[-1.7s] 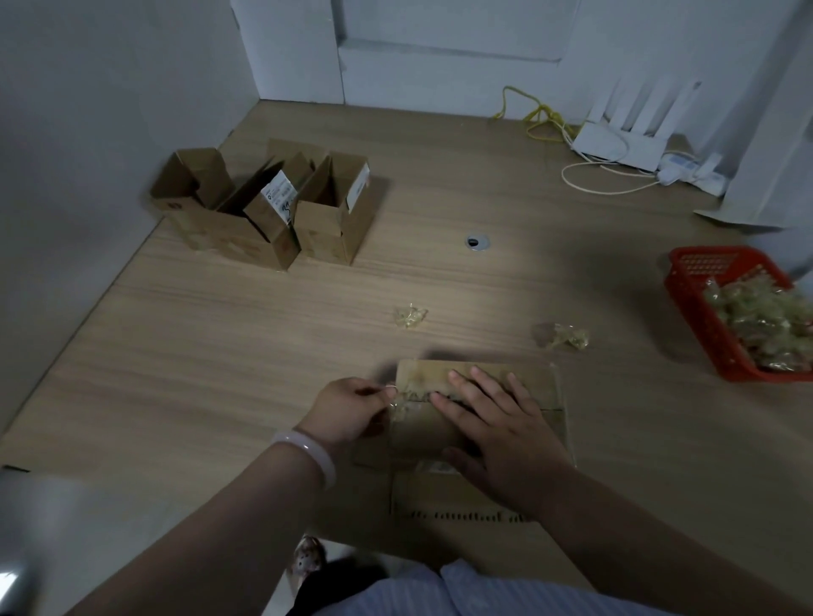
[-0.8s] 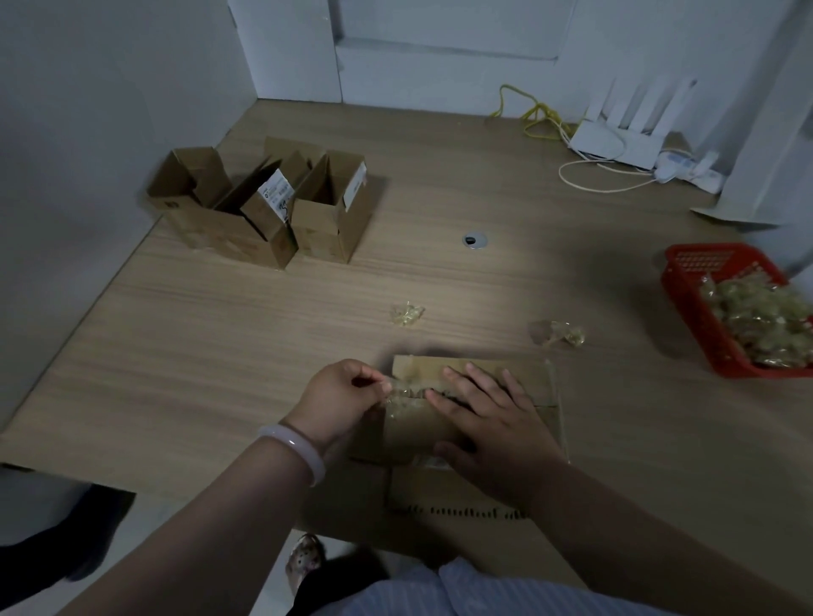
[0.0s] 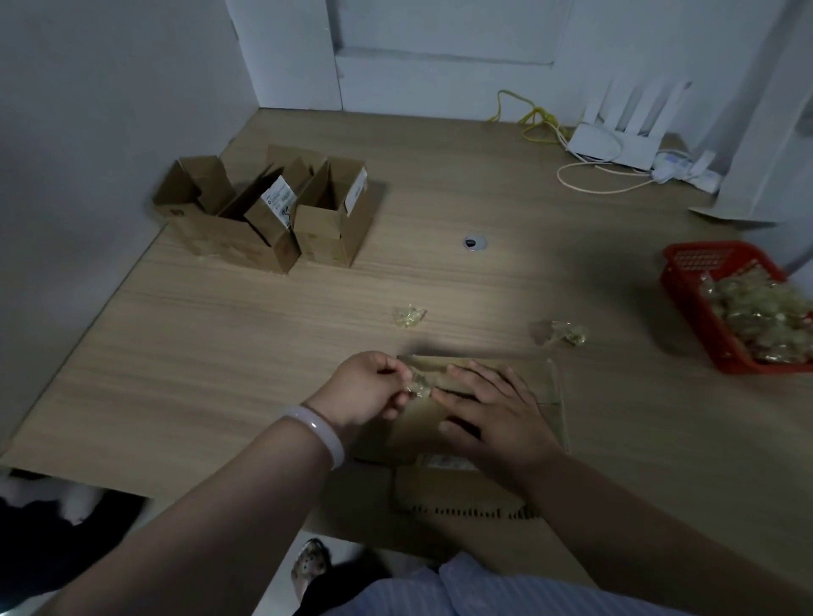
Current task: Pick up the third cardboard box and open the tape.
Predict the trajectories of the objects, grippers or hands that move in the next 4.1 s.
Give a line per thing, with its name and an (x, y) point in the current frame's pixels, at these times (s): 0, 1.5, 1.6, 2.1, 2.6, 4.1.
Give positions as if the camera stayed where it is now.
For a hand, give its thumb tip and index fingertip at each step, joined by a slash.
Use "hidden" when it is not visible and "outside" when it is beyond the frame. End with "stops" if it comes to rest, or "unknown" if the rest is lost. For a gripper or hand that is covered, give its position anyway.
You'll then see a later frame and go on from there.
strip of clear yellowish packing tape: (418, 385) (484, 381) (486, 394) (513, 394) (510, 396) (507, 409)
left hand: (406, 373)/(410, 378) (461, 407)/(454, 358) (460, 411)/(452, 363) (454, 415)/(448, 370) (479, 410)/(463, 360) (470, 416)/(459, 370)
right hand: (439, 423)/(429, 384) (483, 394)/(490, 375) (479, 401)/(488, 399) (526, 400)/(526, 391) (501, 403)/(505, 377) (544, 370)/(546, 374)

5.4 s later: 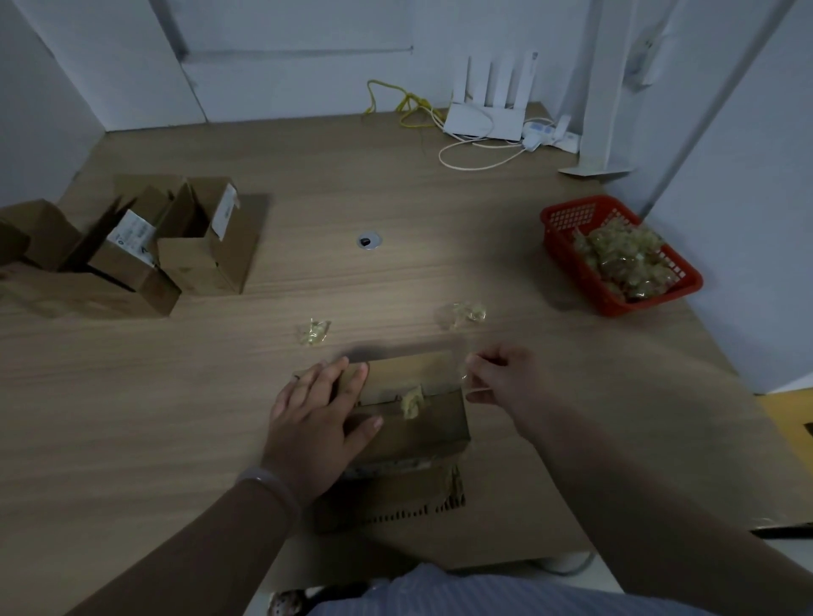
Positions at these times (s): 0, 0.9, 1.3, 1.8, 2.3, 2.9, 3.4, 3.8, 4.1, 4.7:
strip of clear yellowish packing tape: (419, 400) (420, 385) (419, 387) (422, 389) (422, 387) (421, 388) (421, 388) (416, 389) (450, 366) (452, 377)
left hand: (375, 418)/(361, 365) (379, 401)/(358, 352) (379, 404)/(359, 355) stops
right hand: (466, 361)/(466, 366) (467, 417)/(471, 412) (477, 415)/(479, 420) (483, 364)/(478, 374) (463, 392)/(456, 374) (474, 372)/(470, 378) (483, 352)/(484, 352) (402, 395)/(415, 382) (446, 384)/(453, 379) (436, 383)/(452, 378)

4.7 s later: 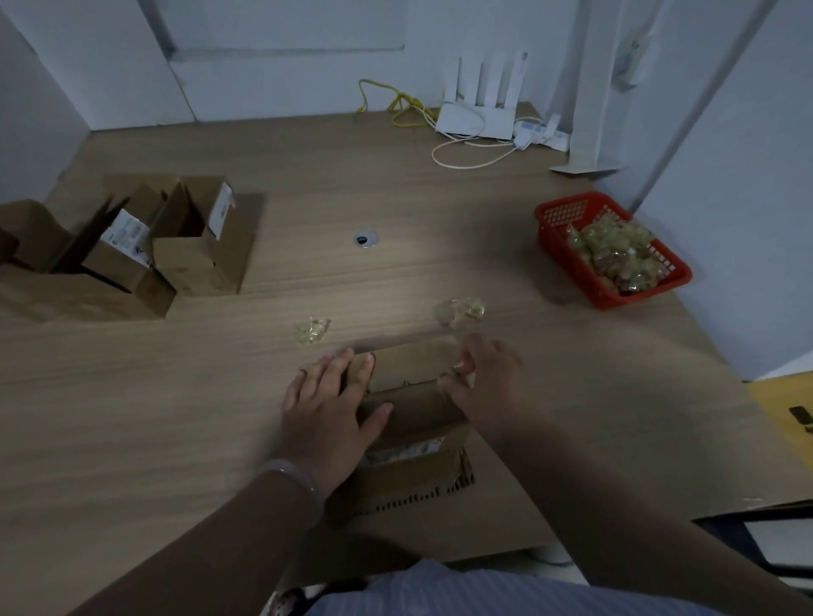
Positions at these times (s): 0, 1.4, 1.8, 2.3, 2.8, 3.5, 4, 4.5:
strip of clear yellowish packing tape: (457, 370) (466, 375) (467, 375) (462, 359) (455, 356) (464, 380) (504, 351) (507, 335)
left hand: (384, 402)/(366, 353) (387, 403)/(370, 356) (384, 404)/(365, 363) (384, 404)/(366, 362) (385, 403)/(365, 362) (391, 398)/(366, 363) (383, 408)/(363, 357) (361, 410)/(340, 358)
right hand: (442, 376)/(457, 371) (471, 372)/(478, 359) (473, 381)/(471, 380) (477, 357)/(472, 348) (462, 353)/(458, 351) (469, 379)/(470, 372) (512, 338)/(510, 329) (510, 342)/(501, 330)

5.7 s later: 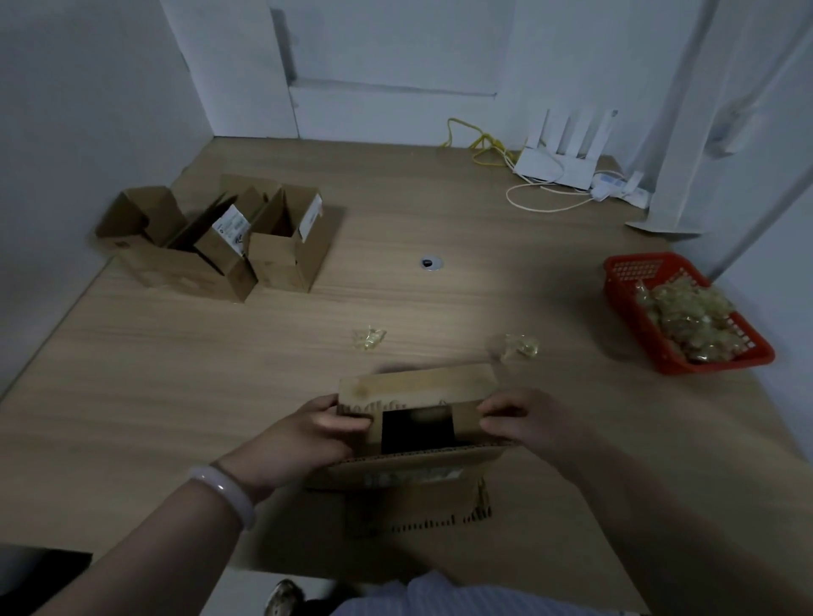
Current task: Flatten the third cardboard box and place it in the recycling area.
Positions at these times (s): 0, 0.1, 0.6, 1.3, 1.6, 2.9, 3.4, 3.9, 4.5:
brown cardboard box with black print on flaps: (417, 447) (414, 445) (406, 420) (406, 402) (387, 459) (343, 449) (345, 462) (345, 462) (368, 494)
left hand: (351, 449)/(371, 424) (353, 450)/(368, 408) (387, 426)/(342, 332) (321, 476)/(359, 423) (291, 546)/(331, 487) (328, 443)/(332, 412) (323, 492)/(322, 431) (280, 482)/(257, 433) (289, 513)/(263, 474)
right hand: (478, 424)/(479, 417) (469, 430)/(464, 404) (426, 419)/(472, 350) (509, 363)/(483, 379) (464, 476)/(467, 457) (359, 454)/(382, 400) (373, 480)/(405, 435) (409, 493)/(467, 470) (433, 553)/(483, 547)

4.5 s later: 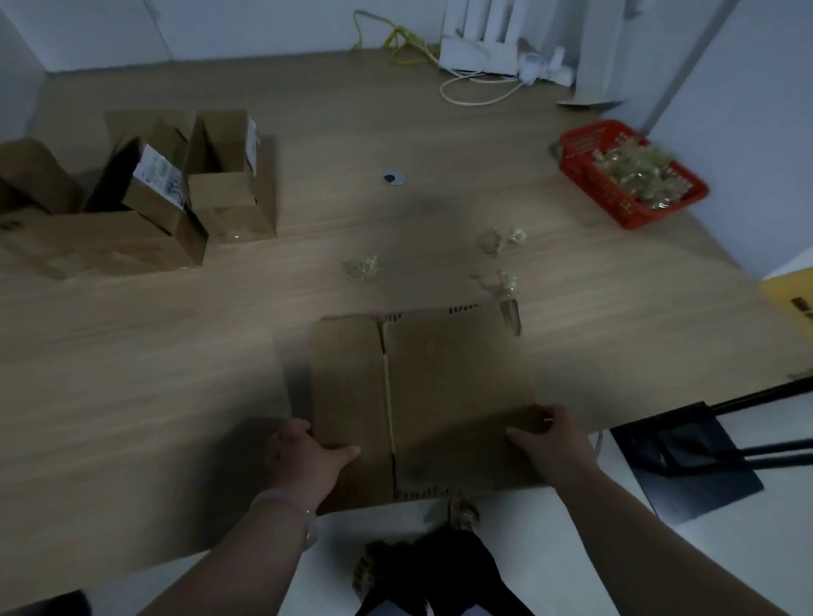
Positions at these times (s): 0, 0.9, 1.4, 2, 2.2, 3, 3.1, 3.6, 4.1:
brown cardboard box with black print on flaps: (426, 404) outside outside outside outside outside outside outside outside
left hand: (356, 447)/(309, 426) outside outside outside outside outside outside outside outside
right hand: (504, 427)/(538, 408) outside outside outside outside outside outside outside outside

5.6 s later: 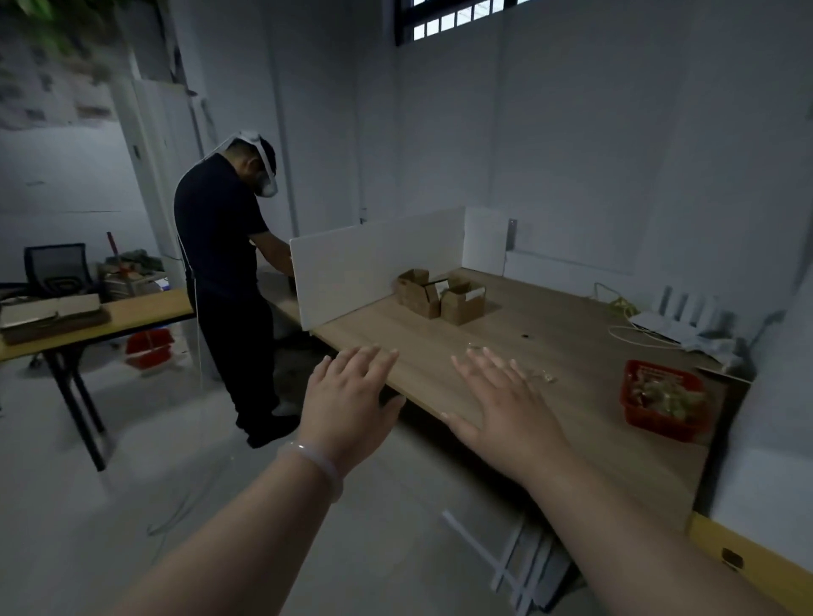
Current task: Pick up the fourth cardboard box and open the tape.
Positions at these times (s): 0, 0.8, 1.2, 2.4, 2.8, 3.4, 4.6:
left hand: (400, 397)/(392, 350) (380, 287)/(374, 266) (388, 276)/(387, 259) (440, 287)/(443, 279) (450, 292)/(453, 285) (451, 299)/(448, 288) (438, 287)/(439, 293)
right hand: (444, 409)/(453, 350) (398, 286)/(409, 264) (401, 276)/(415, 259) (457, 300)/(469, 290) (463, 303)/(475, 295) (465, 308)/(467, 309) (473, 317)/(475, 318)

